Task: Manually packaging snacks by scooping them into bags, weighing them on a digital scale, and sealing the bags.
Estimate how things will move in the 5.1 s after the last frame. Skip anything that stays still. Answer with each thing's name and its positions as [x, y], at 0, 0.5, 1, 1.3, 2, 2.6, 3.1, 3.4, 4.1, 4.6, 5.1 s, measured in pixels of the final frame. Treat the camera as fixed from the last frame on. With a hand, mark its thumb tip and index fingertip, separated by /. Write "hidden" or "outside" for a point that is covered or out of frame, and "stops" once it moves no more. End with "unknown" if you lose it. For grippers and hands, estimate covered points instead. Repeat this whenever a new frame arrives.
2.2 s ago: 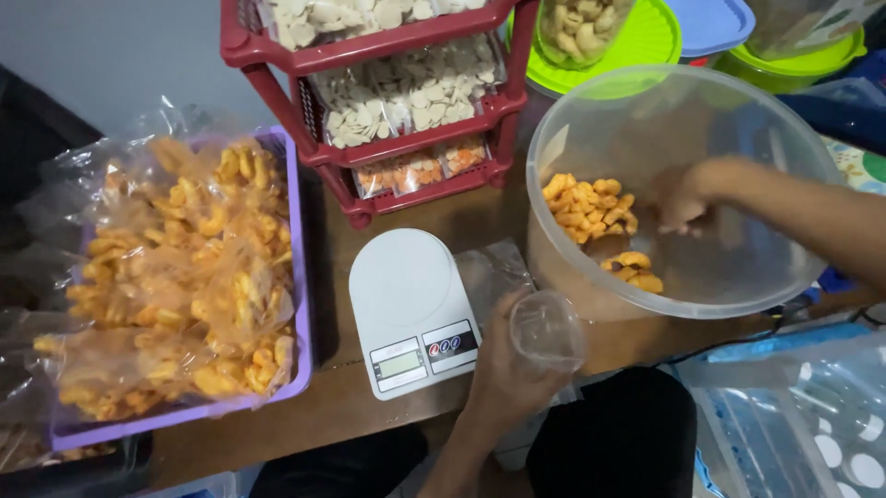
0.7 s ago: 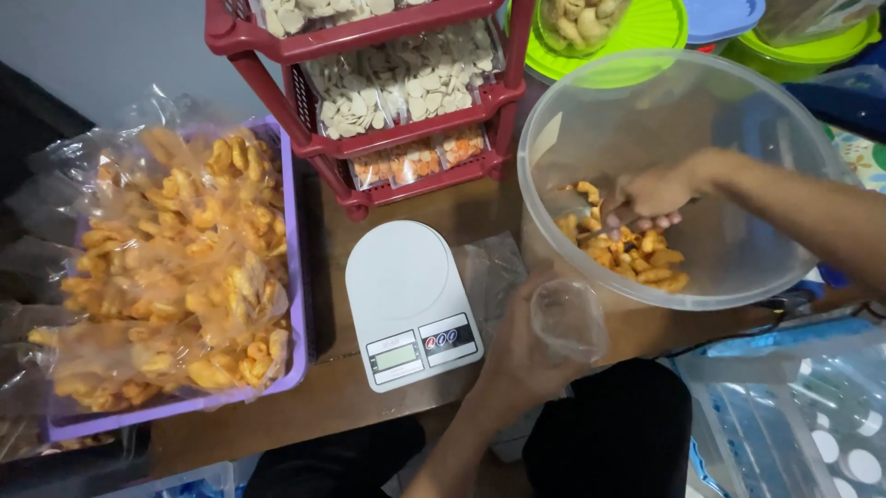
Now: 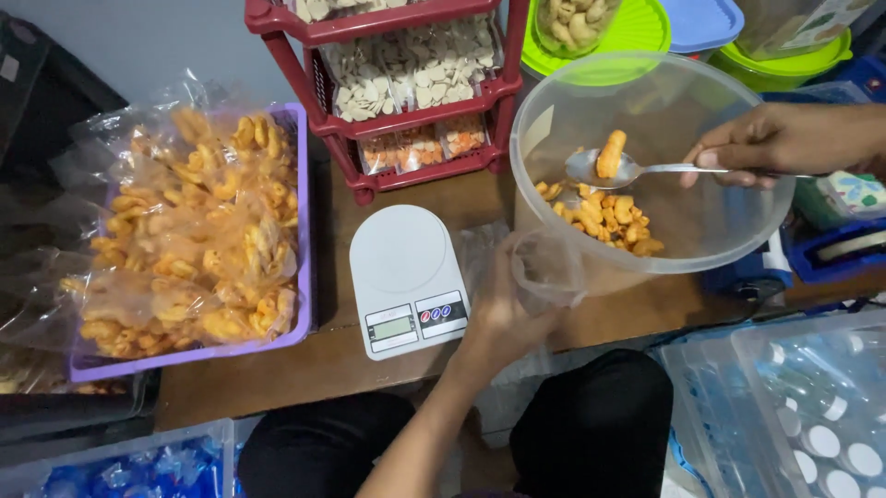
metal spoon: [662, 169] [630, 219] [645, 138] [658, 186] [614, 232] [632, 189] [648, 173] [598, 216] [643, 148] [635, 191] [607, 217]
small clear plastic bag: [547, 273] [544, 275] [543, 273] [557, 287] [564, 289] [546, 280] [532, 263] [532, 263] [531, 270] [547, 276] [551, 280]
orange puffed snacks: [604, 217] [604, 217] [604, 217] [604, 217] [604, 217] [576, 197] [571, 192] [575, 199] stops
left hand: [577, 305]/[533, 237] [576, 303]/[529, 233] [572, 299]/[533, 242] [587, 314]/[544, 249] [585, 310]/[550, 249] [572, 311]/[530, 245] [561, 287]/[518, 229] [561, 286]/[514, 229] [559, 291]/[521, 238] [577, 297]/[534, 235] [575, 304]/[540, 242]
right hand: [700, 164]/[686, 193] [693, 219]/[668, 229] [705, 146]/[688, 140] [610, 175]/[616, 116] [637, 220]/[617, 231] [682, 175]/[662, 189] [707, 158]/[679, 168] [667, 207]/[638, 199] [694, 129]/[693, 131] [625, 220]/[622, 203] [645, 197]/[615, 218]

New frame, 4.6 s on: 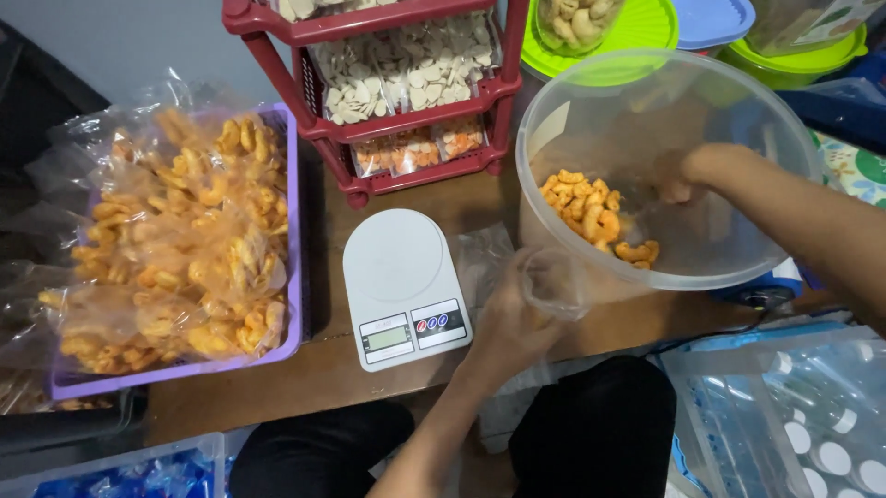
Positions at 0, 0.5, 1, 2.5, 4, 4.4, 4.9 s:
metal spoon: [642, 191] [613, 219] [648, 179] [660, 165] [655, 189] [666, 174] [681, 162]
orange puffed snacks: [587, 209] [587, 209] [581, 204] [582, 210] [602, 209] [609, 193] [621, 182]
left hand: [584, 309]/[539, 243] [582, 317]/[545, 250] [576, 320]/[536, 255] [571, 317]/[532, 258] [572, 318]/[538, 254] [567, 317]/[531, 256] [569, 312]/[525, 248]
right hand: [631, 221]/[628, 204] [654, 199]/[622, 220] [698, 164]/[675, 173] [707, 163]/[706, 151] [689, 178]/[666, 193] [711, 161]/[680, 168] [726, 148]/[697, 157]

